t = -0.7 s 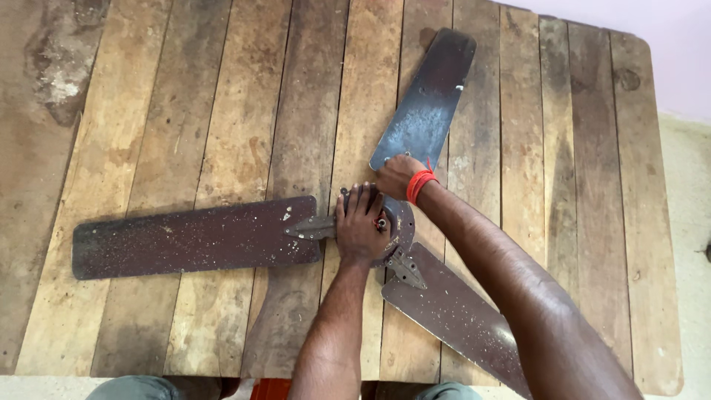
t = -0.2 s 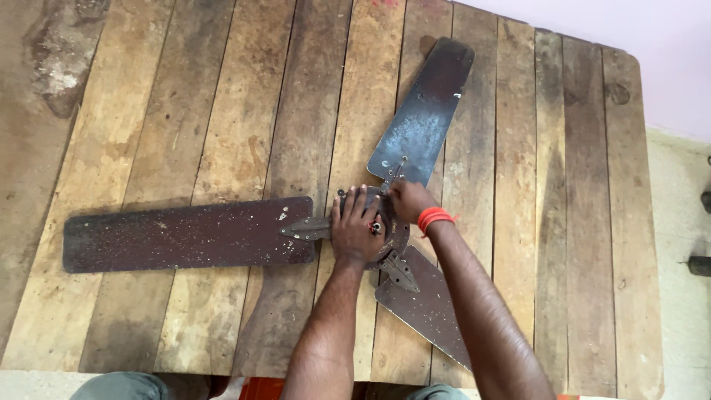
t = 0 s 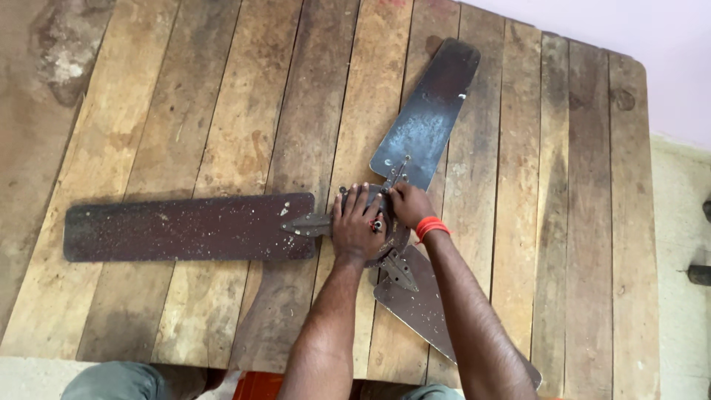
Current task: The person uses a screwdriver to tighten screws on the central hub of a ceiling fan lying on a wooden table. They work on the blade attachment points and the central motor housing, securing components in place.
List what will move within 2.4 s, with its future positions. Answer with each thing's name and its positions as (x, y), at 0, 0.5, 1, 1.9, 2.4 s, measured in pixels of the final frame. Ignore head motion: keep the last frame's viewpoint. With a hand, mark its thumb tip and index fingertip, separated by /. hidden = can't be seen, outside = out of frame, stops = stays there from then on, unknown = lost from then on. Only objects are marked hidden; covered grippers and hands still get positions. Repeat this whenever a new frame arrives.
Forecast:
right hand: (391, 189)/(392, 194) (405, 202)/(406, 198) (396, 189)/(401, 194) (377, 192)/(389, 196) (387, 185)/(390, 187)

